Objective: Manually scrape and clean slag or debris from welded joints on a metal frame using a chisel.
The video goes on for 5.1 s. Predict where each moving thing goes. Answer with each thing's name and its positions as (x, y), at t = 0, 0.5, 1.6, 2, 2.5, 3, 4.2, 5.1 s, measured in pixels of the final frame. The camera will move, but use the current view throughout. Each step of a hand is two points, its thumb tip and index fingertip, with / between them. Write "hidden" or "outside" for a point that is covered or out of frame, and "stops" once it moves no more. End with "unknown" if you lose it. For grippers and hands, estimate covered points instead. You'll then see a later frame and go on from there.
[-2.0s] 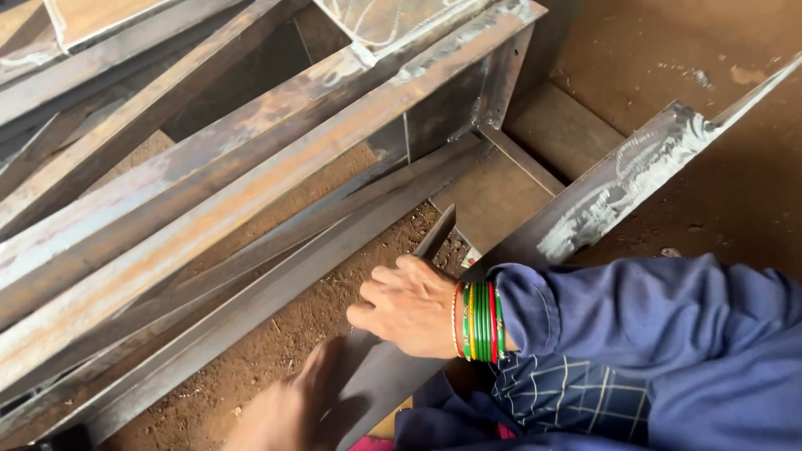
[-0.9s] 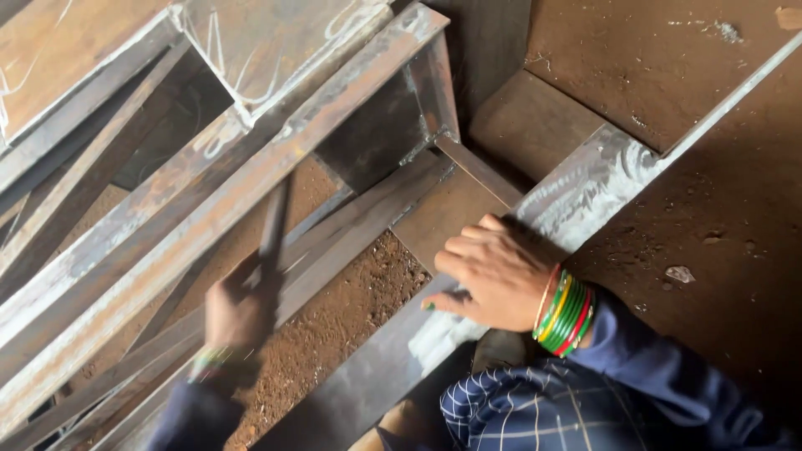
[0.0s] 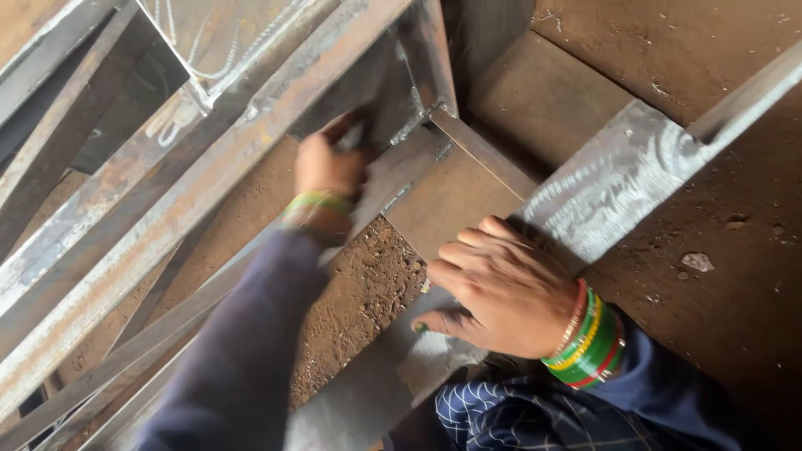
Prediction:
steel chisel: (366, 125) (307, 191) (376, 166) (391, 143) (297, 220) (351, 185) (322, 236) (359, 195)
left hand: (366, 138)/(352, 119) (319, 230)/(299, 190) (383, 205)/(372, 175) (387, 179)/(374, 151) (276, 262)/(271, 270) (330, 219)/(335, 206) (311, 271)/(311, 267) (346, 222)/(340, 224)
right hand: (417, 326)/(443, 282) (426, 320)/(452, 279) (426, 330)/(458, 290) (431, 324)/(467, 297) (441, 310)/(471, 287) (432, 319)/(467, 295) (445, 324)/(495, 307) (446, 319)/(496, 305)

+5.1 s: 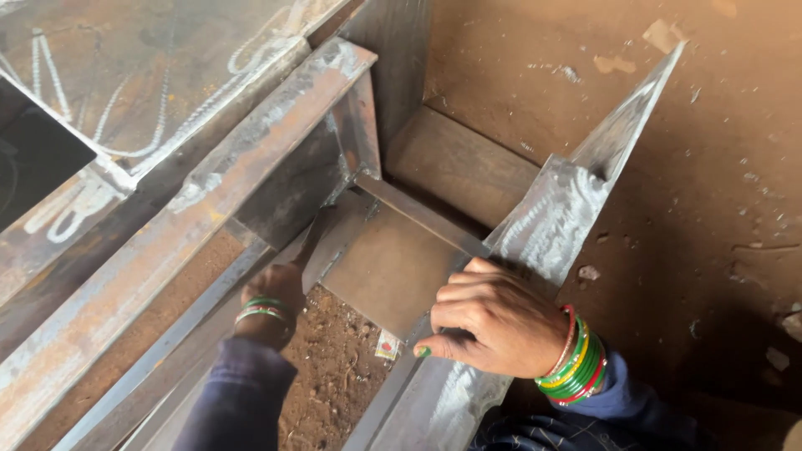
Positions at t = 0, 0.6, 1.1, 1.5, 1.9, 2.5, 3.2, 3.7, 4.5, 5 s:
steel chisel: (305, 254) (290, 336) (269, 344) (354, 242) (359, 250) (345, 262) (354, 275) (338, 331) (378, 278) (381, 219)
left hand: (292, 283)/(285, 285) (292, 385)/(273, 358) (274, 392)/(264, 343) (344, 276)/(348, 247) (351, 295)/(352, 267) (350, 291)/(344, 281) (347, 310)/(348, 315) (327, 367)/(324, 371) (371, 308)/(367, 282) (380, 246)/(370, 222)
right hand: (422, 354)/(464, 335) (433, 354)/(477, 335) (455, 344)/(481, 330) (450, 348)/(474, 333) (447, 352)/(470, 333) (426, 357)/(458, 333) (423, 360)/(461, 338) (425, 355)/(465, 333) (451, 347)/(476, 331) (449, 348)/(473, 329)

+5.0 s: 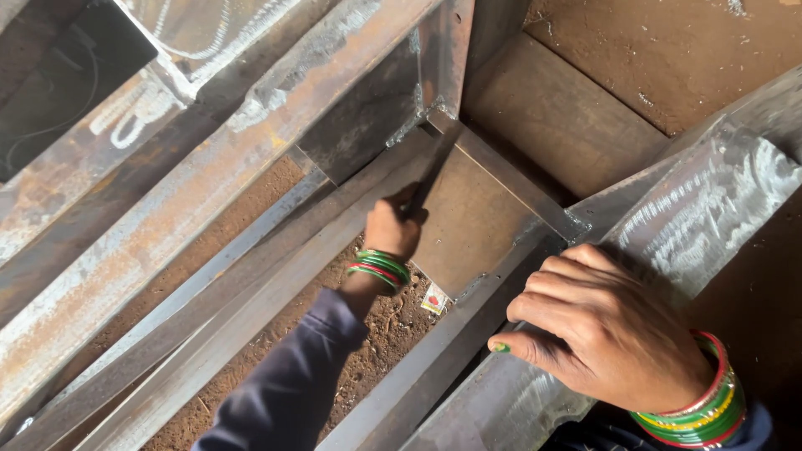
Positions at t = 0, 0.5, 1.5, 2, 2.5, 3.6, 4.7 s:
steel chisel: (426, 179) (429, 186) (415, 180) (404, 183) (408, 182) (417, 119) (382, 195)
left hand: (423, 208)/(414, 181) (424, 216)/(422, 193) (418, 207)/(420, 181) (414, 221)/(402, 201) (408, 209)/(403, 197) (420, 165)/(408, 134) (398, 229)/(374, 186)

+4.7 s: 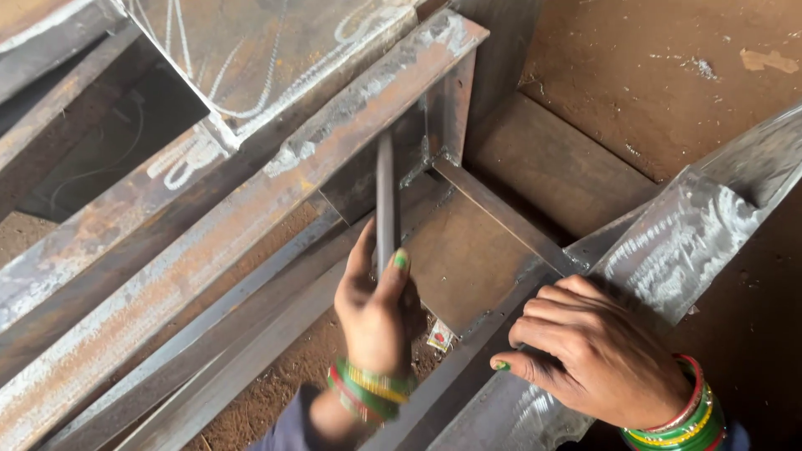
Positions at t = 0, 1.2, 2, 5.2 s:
steel chisel: (387, 225) outside (346, 307) (306, 407)
left hand: (401, 257)/(380, 217) outside outside outside
right hand: (500, 363)/(531, 351) (491, 357)/(492, 330) (314, 300)/(324, 327) outside/(302, 408)

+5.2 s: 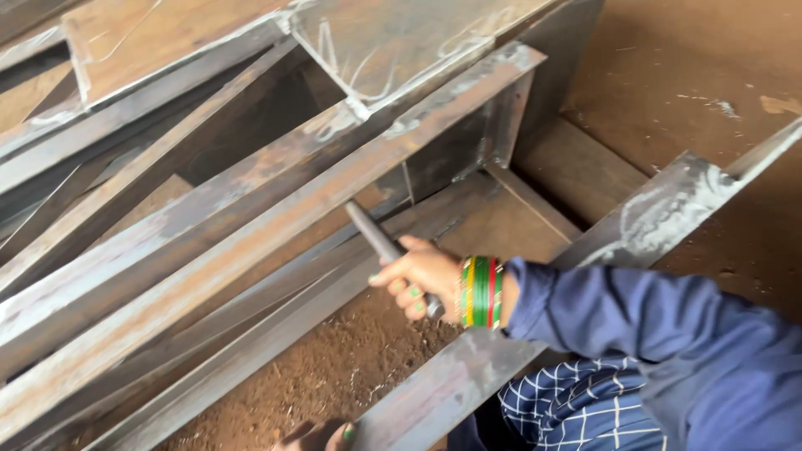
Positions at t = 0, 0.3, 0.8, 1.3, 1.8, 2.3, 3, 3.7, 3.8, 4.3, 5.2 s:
steel chisel: (390, 254) (432, 211) (408, 231) (421, 230) (405, 251) (320, 299) (366, 302) (313, 320) (299, 318) (158, 412) (184, 394)
left hand: (345, 421)/(343, 416) (345, 418)/(342, 415) (339, 411)/(341, 419) (340, 414)/(342, 416) (354, 408)/(341, 443) (371, 408)/(358, 443) (342, 314)/(360, 311) (318, 309)/(323, 311) (307, 309)/(308, 311) (181, 390)/(175, 399) (198, 402)/(169, 361)
right hand: (376, 280)/(385, 261) (415, 236)/(427, 223) (399, 252)/(407, 233) (406, 244)/(424, 235) (402, 279)/(389, 266) (330, 324)/(322, 309) (396, 333)/(375, 313) (351, 386)/(349, 374) (356, 372)/(354, 359) (363, 361)/(362, 346) (368, 381)/(373, 362)

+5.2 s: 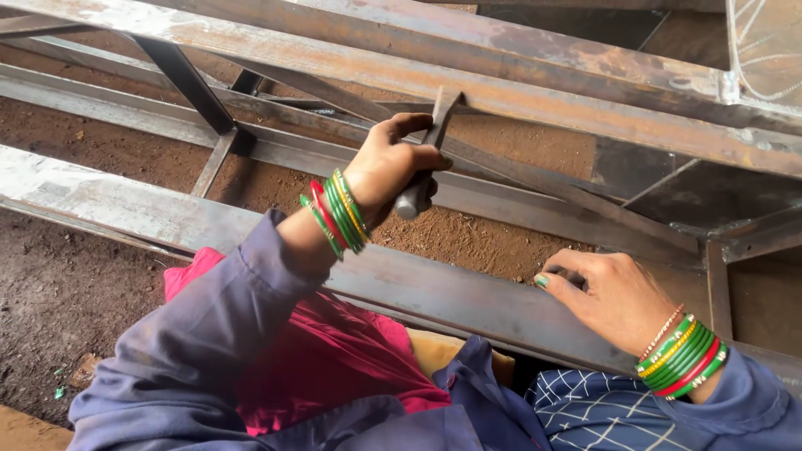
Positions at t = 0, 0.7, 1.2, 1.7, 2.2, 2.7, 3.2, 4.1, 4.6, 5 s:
steel chisel: (427, 150) (408, 143) (405, 120) (428, 126) (498, 163) (494, 168) (620, 171) (539, 190) (584, 231) (627, 268)
left hand: (439, 165)/(433, 118) (419, 123)/(421, 105) (413, 114)/(410, 97) (435, 137)/(436, 114) (498, 184)/(493, 143) (511, 194)/(492, 159) (605, 190)/(603, 158) (517, 205)/(527, 181) unknown
right hand: (540, 280)/(546, 272) (538, 280)/(544, 274) (536, 278)/(540, 269) (530, 272)/(534, 263) (529, 277)/(536, 271) (588, 245)/(590, 240) (628, 189)/(632, 188) (571, 207)/(590, 162) (526, 268)/(529, 251) (630, 276)/(627, 255)

